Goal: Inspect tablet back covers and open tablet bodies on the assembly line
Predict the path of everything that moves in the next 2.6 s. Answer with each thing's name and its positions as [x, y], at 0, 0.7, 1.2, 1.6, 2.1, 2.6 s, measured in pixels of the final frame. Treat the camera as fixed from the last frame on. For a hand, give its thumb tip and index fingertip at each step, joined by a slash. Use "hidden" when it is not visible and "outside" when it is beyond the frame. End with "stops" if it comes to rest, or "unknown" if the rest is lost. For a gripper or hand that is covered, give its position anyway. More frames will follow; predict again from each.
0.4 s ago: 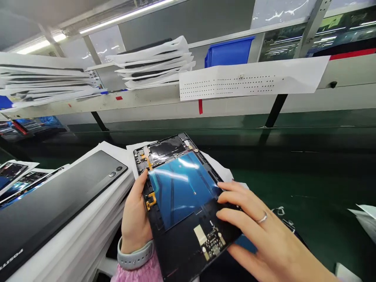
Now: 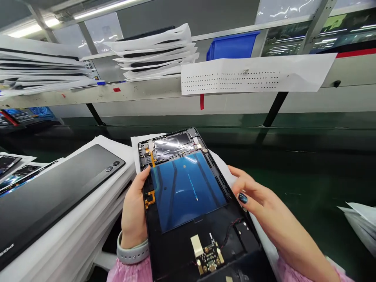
black tablet back cover: [191, 205] [195, 199] [211, 211] [229, 218] [225, 214] [246, 219]
white foam sheet: [226, 174] [158, 224] [163, 224] [175, 221] [173, 216] [313, 188]
left hand: [150, 174]/[149, 167] [156, 166]/[179, 146] [167, 164]/[194, 154] [185, 168]/[213, 166] [184, 171]/[205, 170] [210, 223]/[202, 174]
right hand: [233, 190]/[238, 202] [230, 183]/[231, 178] [233, 188]/[221, 182] [249, 185]/[245, 160] [246, 198]/[237, 170] [277, 211]/[269, 181]

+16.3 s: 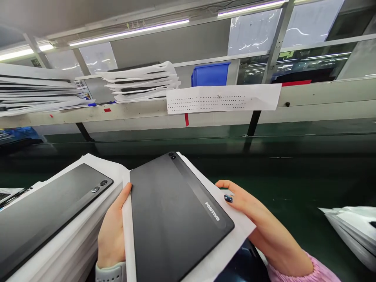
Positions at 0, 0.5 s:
black tablet back cover: [176, 218] [183, 213]
white foam sheet: [129, 235] [154, 238]
left hand: [131, 189]/[149, 180] [146, 185]/[159, 177]
right hand: [223, 192]/[215, 186] [207, 202]/[198, 192]

